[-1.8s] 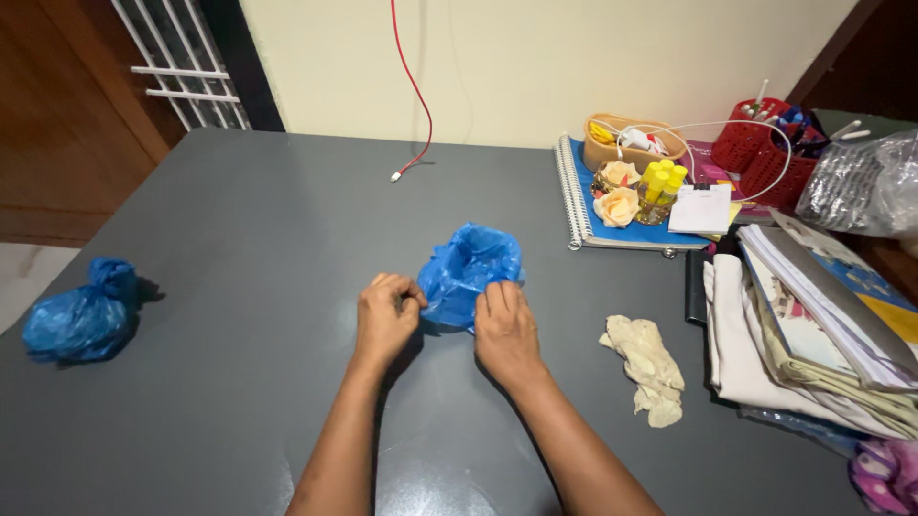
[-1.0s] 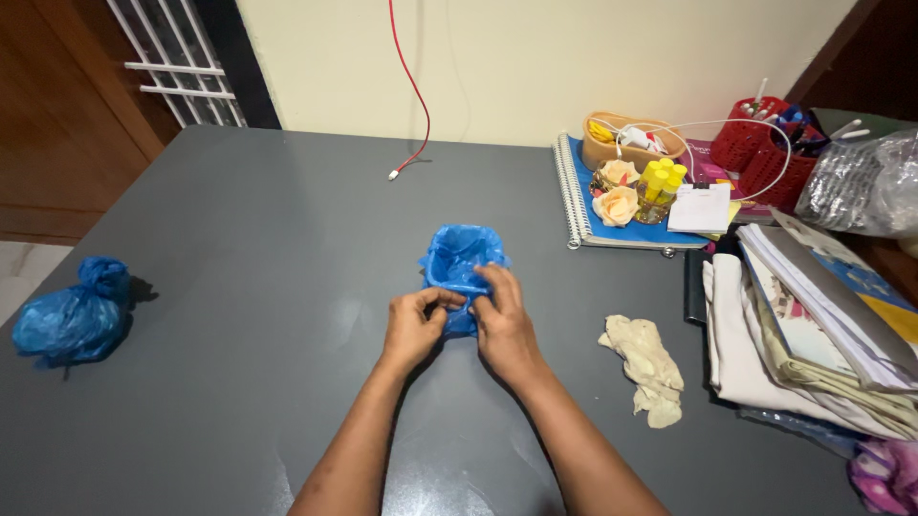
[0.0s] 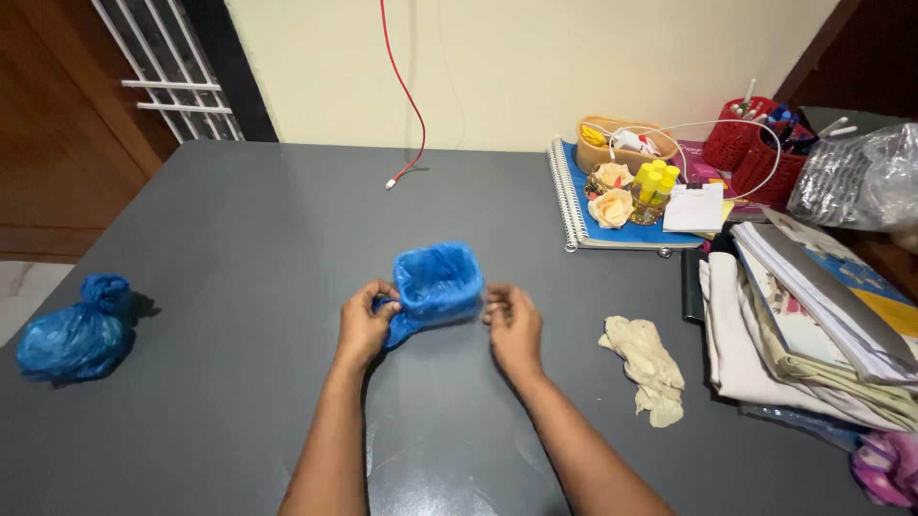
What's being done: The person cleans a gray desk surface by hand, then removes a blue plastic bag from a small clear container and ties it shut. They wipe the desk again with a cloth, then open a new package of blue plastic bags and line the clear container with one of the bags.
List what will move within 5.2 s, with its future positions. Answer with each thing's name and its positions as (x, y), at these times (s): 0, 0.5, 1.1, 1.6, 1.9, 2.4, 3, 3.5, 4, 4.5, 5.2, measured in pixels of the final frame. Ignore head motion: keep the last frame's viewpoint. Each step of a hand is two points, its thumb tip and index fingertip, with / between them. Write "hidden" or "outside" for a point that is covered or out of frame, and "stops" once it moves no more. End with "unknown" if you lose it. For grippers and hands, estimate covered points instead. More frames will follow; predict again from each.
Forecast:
small container lined with a blue plastic bag: (436, 287) (454, 299) (461, 297) (470, 300) (471, 304) (470, 301) (478, 298) (473, 298) (479, 300) (477, 296) (462, 288)
left hand: (400, 307)/(394, 300) (409, 312)/(407, 307) (425, 318)/(422, 310) (454, 333)/(452, 326) (454, 336)/(454, 330) (452, 334)/(450, 328) (454, 334)/(453, 326) stops
right hand: (498, 306)/(490, 290) (493, 299)/(488, 293) (512, 288)/(506, 275) (498, 296)/(484, 287) (496, 299)/(469, 290) (484, 301)/(462, 290) (468, 316)/(453, 309) (515, 318)/(492, 304) (511, 320)/(484, 322) (501, 365)/(463, 300) (495, 284)/(471, 268)

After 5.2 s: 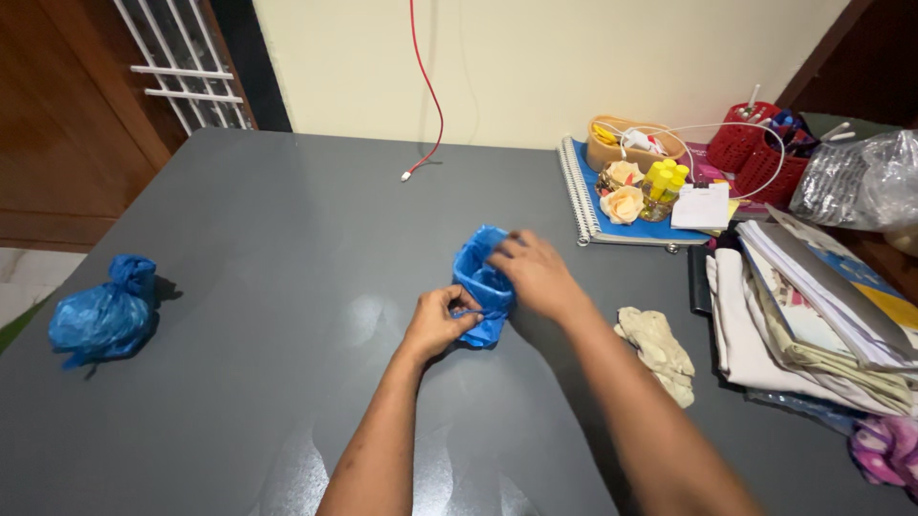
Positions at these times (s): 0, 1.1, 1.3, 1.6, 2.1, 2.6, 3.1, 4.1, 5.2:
small container lined with a blue plastic bag: (483, 280) (497, 272) (500, 271) (500, 273) (493, 258) (499, 262) (493, 257) (501, 256) (488, 258)
left hand: (479, 318)/(474, 310) (464, 307)/(460, 293) (465, 304)/(454, 292) (450, 309)/(443, 287) (447, 300)/(457, 292) (464, 313)/(470, 307) (453, 302)/(463, 295) (475, 322)/(480, 298) (457, 298)/(469, 288)
right hand: (515, 276)/(493, 260) (479, 335)/(476, 318) (472, 340)/(469, 322) (477, 326)/(469, 309) (495, 303)/(495, 289) (492, 309)/(489, 295) (492, 302)/(485, 291) (499, 299)/(492, 287) (475, 305)/(502, 297)

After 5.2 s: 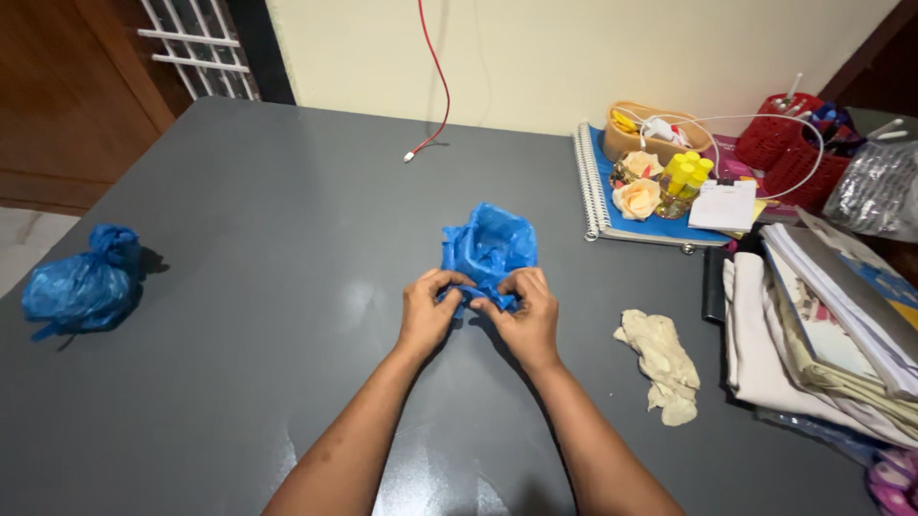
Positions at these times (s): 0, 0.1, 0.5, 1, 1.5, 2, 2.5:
small container lined with a blue plastic bag: (491, 251) (490, 248) (484, 250) (505, 260) (506, 256) (522, 248) (503, 241)
left hand: (456, 291)/(468, 282) (451, 292)/(467, 282) (445, 282)/(459, 276) (452, 285)/(460, 279) (460, 292)/(465, 279) (472, 307)/(476, 300) (489, 317)/(496, 302)
right hand: (474, 300)/(502, 293) (477, 303)/(506, 293) (498, 303)/(511, 291) (464, 336)/(467, 330) (470, 311)/(472, 290) (494, 290)/(488, 268) (506, 291)/(488, 269)

